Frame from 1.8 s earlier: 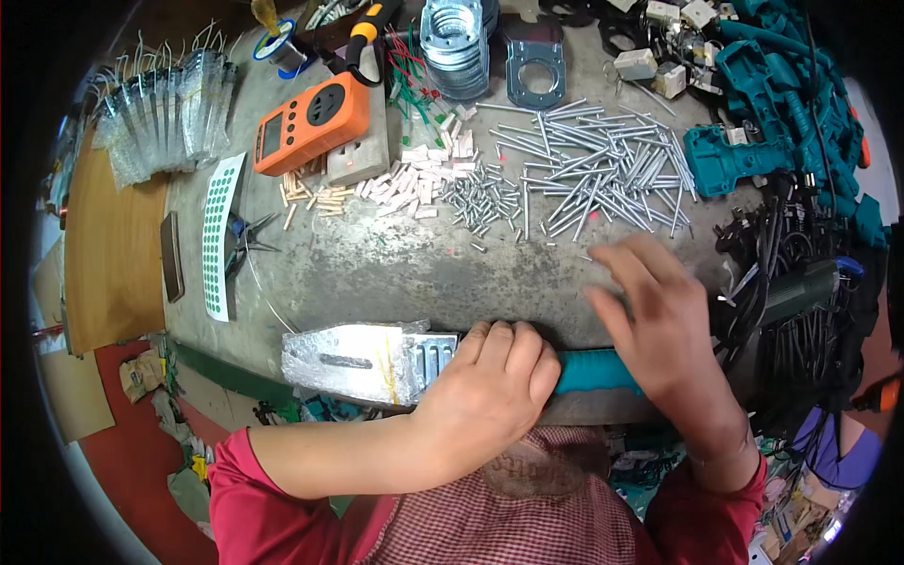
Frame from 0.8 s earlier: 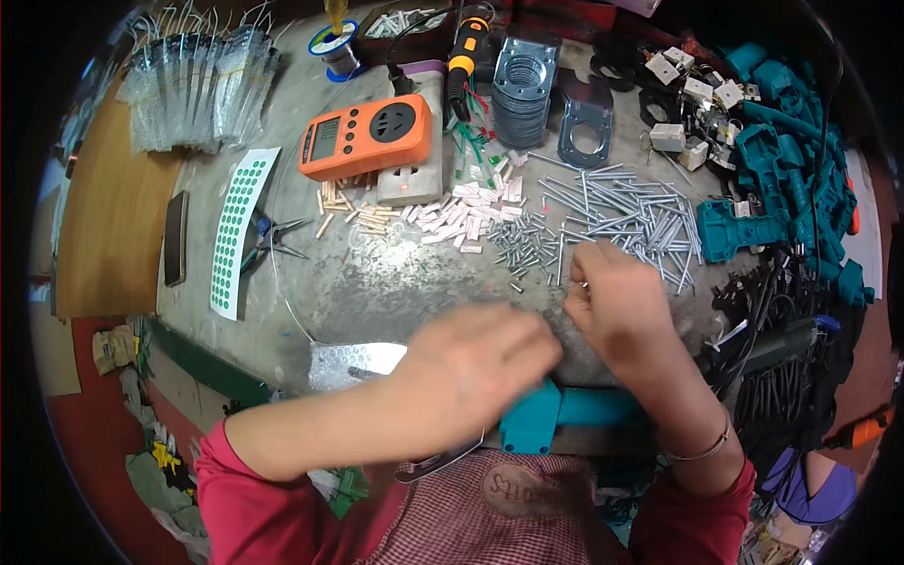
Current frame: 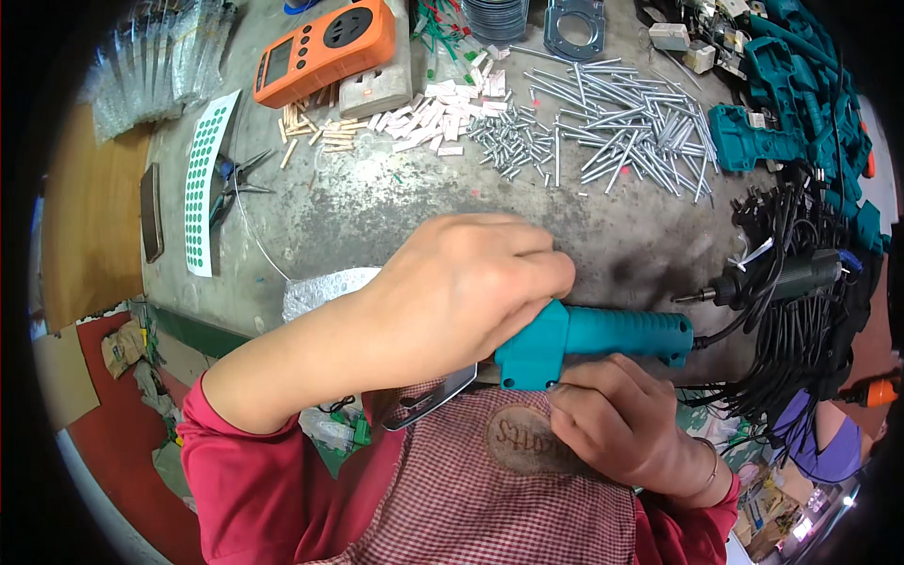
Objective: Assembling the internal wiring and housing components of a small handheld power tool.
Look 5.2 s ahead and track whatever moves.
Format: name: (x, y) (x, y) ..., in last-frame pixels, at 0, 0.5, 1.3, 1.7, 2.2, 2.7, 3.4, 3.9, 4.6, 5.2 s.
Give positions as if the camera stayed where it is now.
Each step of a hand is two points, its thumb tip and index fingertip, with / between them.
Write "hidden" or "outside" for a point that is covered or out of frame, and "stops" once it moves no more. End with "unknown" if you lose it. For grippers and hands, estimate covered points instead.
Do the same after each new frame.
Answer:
teal-handled heating tool with cord: (511, 350) (511, 350) (511, 350) (511, 350) (511, 350) (511, 350) (533, 358) (565, 326) (598, 309) (593, 298)
dark electric screwdriver: (784, 278) (784, 278) (784, 278) (784, 278) (784, 278) (784, 278) (784, 278) (784, 278) (784, 278) (876, 355)
left hand: (537, 301)/(547, 289) (457, 184)/(469, 172) (563, 269)/(577, 249) (672, 341)/(695, 324) (623, 247)/(635, 226) (572, 150)/(569, 138) (564, 295)/(612, 290) (571, 314)/(596, 304) (570, 332)/(626, 292) (587, 323)/(612, 280)
right hand: (560, 405)/(567, 394) (511, 410)/(515, 403) (690, 278)/(713, 269) (664, 362)/(679, 355) (711, 251)/(715, 246) (675, 202)/(676, 189) (605, 382)/(615, 375) (593, 356)/(600, 348) (775, 309)/(807, 312) (852, 314)/(881, 344)

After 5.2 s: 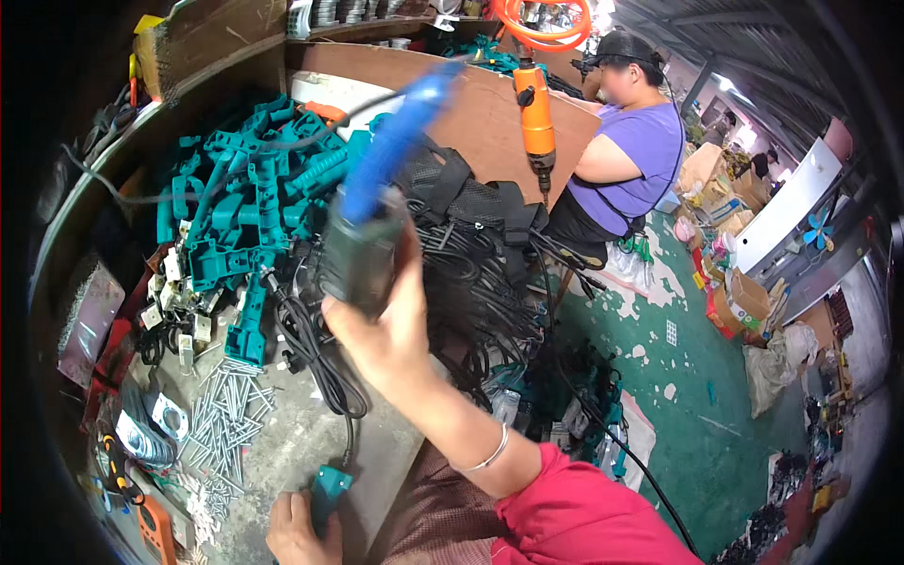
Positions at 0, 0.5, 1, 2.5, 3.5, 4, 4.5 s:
teal-handled heating tool with cord: (323, 501) (302, 557) (311, 558) (314, 559) (296, 536) (285, 541) (280, 540)
dark electric screwdriver: (362, 254) (392, 342) (269, 494) (292, 504) (190, 562) outside outside
left hand: (333, 516)/(305, 492) (342, 512)/(320, 499) (342, 512)/(324, 495) (340, 512)/(322, 505) outside/(318, 553) outside/(291, 548) outside/(297, 547)
right hand: (326, 300)/(396, 203) (368, 369)/(377, 280) (299, 519)/(268, 442) (355, 544)/(289, 477) outside/(195, 528) outside outside

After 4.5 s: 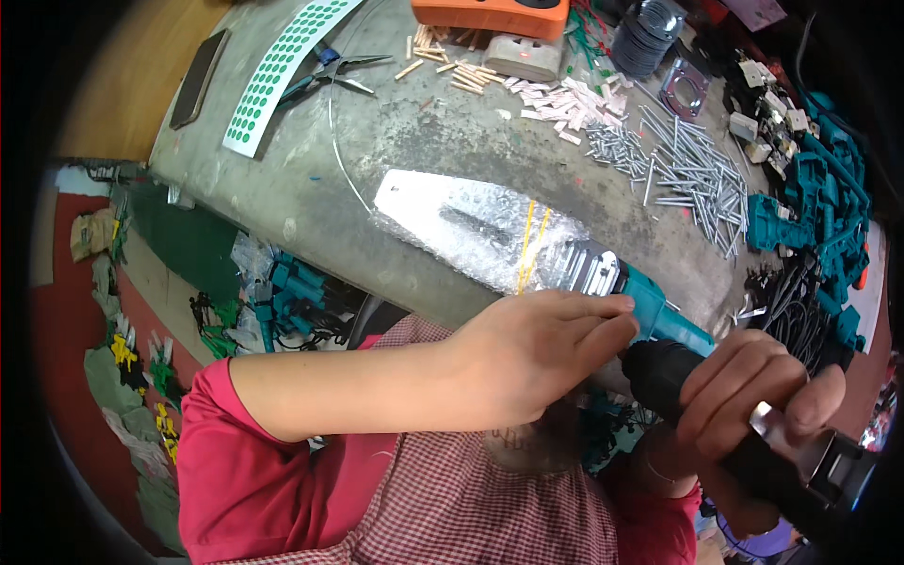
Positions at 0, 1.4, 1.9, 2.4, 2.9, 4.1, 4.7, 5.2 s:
teal-handled heating tool with cord: (621, 282) (579, 294) (583, 302) (585, 303) (583, 303) (575, 298) stops
dark electric screwdriver: (742, 441) (768, 359) (752, 345) (749, 339) (755, 336) (773, 323) (739, 385) (737, 386)
left hand: (581, 370)/(631, 322) (546, 331)/(591, 250) (553, 330)/(588, 256) (555, 337)/(590, 261) (550, 336)/(593, 264) (548, 334)/(581, 254) (528, 322)/(582, 246) (540, 327)/(580, 250)
right hand: (771, 454)/(773, 425) (795, 388)/(793, 352) (784, 366)/(773, 337) (785, 364)/(772, 336) (788, 359)/(773, 334) (812, 350)/(796, 321) (772, 410)/(767, 376) (768, 413)/(760, 382)

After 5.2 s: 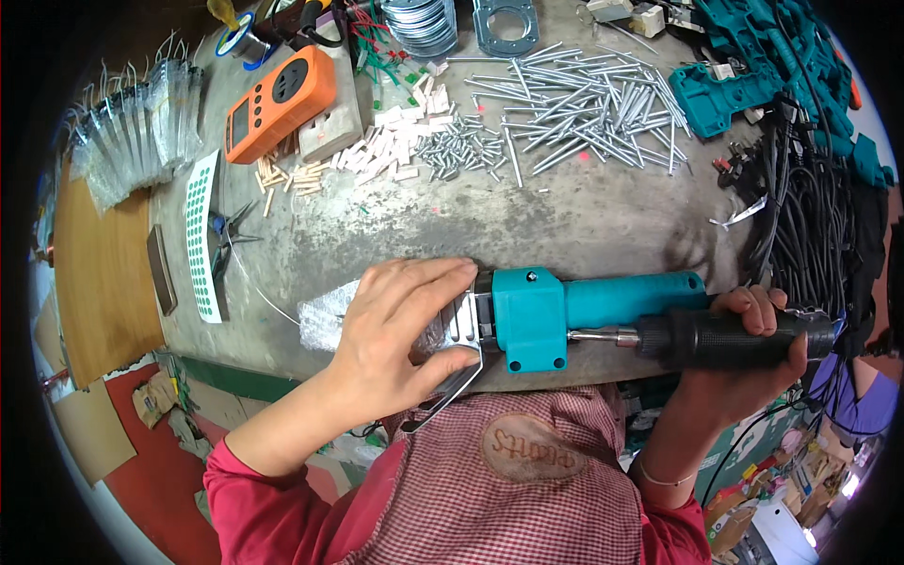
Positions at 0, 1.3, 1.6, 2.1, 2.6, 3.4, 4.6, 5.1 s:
teal-handled heating tool with cord: (487, 316) (483, 332) (457, 357) (381, 377) (403, 376) (306, 286) stops
dark electric screwdriver: (732, 339) (840, 268) (774, 239) stops
sheet of green dot stickers: (199, 237) (199, 237) (199, 237) (199, 237) (199, 237) (199, 237) (200, 225) (220, 212)
left hand: (474, 358)/(468, 274) (417, 363)/(435, 294) (393, 369)/(410, 320) (379, 378)/(366, 327) (397, 374)/(380, 329) (310, 295)/(306, 277) (192, 235)/(192, 199) (202, 257)/(201, 200)
right hand: (803, 337)/(782, 300) (798, 283)/(826, 260) (763, 141)/(783, 152) (772, 135)/(790, 127) (786, 88)/(800, 90) (323, 48)/(316, 50) (176, 184)/(162, 171) (200, 188)/(187, 182)

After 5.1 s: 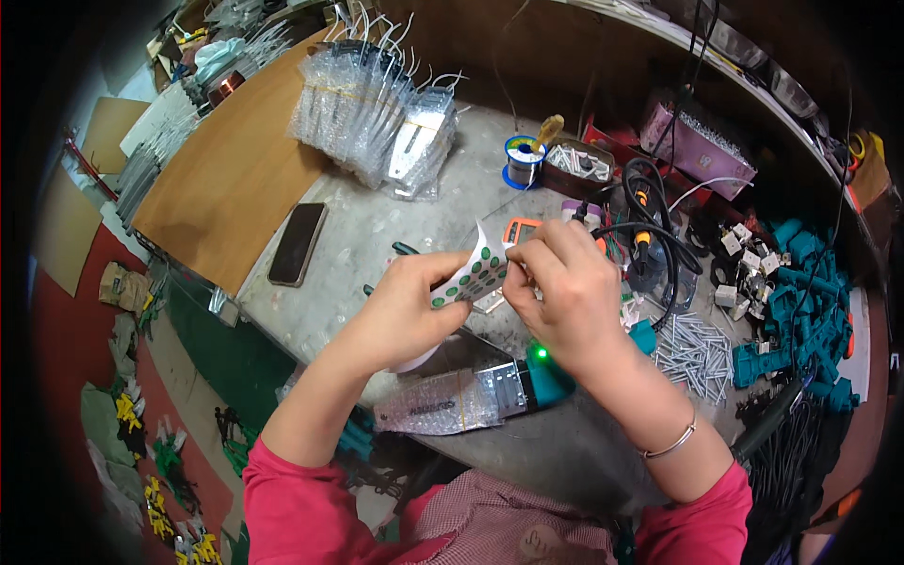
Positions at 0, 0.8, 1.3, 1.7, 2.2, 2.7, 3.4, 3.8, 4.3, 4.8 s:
teal-handled heating tool with cord: (524, 384) (524, 384) (524, 384) (525, 379) (514, 380) (410, 501) (320, 440) hidden hidden hidden
sheet of green dot stickers: (466, 282) (386, 240) (403, 231) (385, 246) stops
bubble-wrapped heating plate: (418, 141) (418, 141) (418, 141) (418, 141) (418, 141) (418, 141) (418, 141) (418, 141) (418, 141) (392, 107)
left hand: (455, 308)/(481, 268) (396, 262)/(402, 207) (386, 289)/(404, 238) (493, 388)/(518, 349) (586, 364)/(592, 325) (451, 518)/(466, 493) (358, 464)/(354, 447) (361, 452)/(355, 439) (375, 192)/(361, 166) (409, 122)/(366, 92)
right hand: (517, 272)/(521, 263) (588, 326)/(592, 326) (571, 357)/(574, 357) (663, 265)/(669, 238) (705, 240)/(733, 213) (621, 477)/(620, 459) (495, 508)/(482, 484) (497, 512)/(487, 496) (502, 501)/(497, 491) (633, 436)/(633, 426)

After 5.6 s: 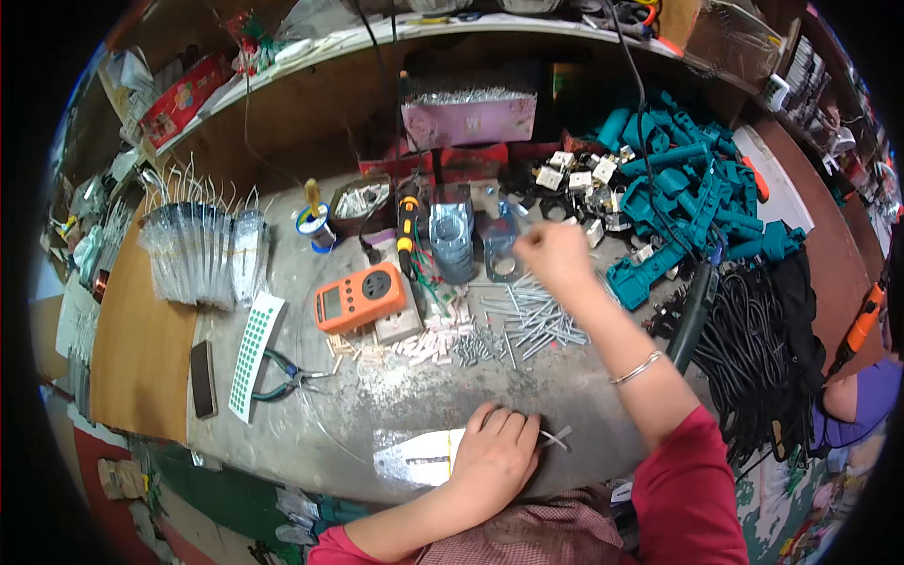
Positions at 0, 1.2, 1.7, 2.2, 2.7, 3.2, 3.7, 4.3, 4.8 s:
metal stand bracket: (500, 226) (490, 410) (476, 409) (469, 395) (469, 399) (459, 388) (467, 400) (476, 406) hidden
black plastic ring spacer: hidden hidden hidden hidden (569, 345) (549, 416) hidden hidden (519, 442)
teal housing half: hidden hidden hidden hidden hidden hidden hidden (646, 143) (489, 375)
left hand: (536, 458)/(537, 417) (520, 476)/(516, 417) (521, 473)/(517, 434) (538, 468)/(546, 422) (541, 453)/(539, 446) (540, 447)/(532, 419) (534, 472)/(525, 433) (549, 486)/(539, 440) (488, 477)/(453, 413)
right hand: (518, 245)/(527, 247) (531, 461)/(528, 437) (590, 321)/(599, 320) (546, 218)/(548, 218) (588, 347)/(591, 338) (563, 436)/(570, 417) (586, 402)/(590, 395) (600, 128)/(602, 122) (549, 336)/(547, 329)

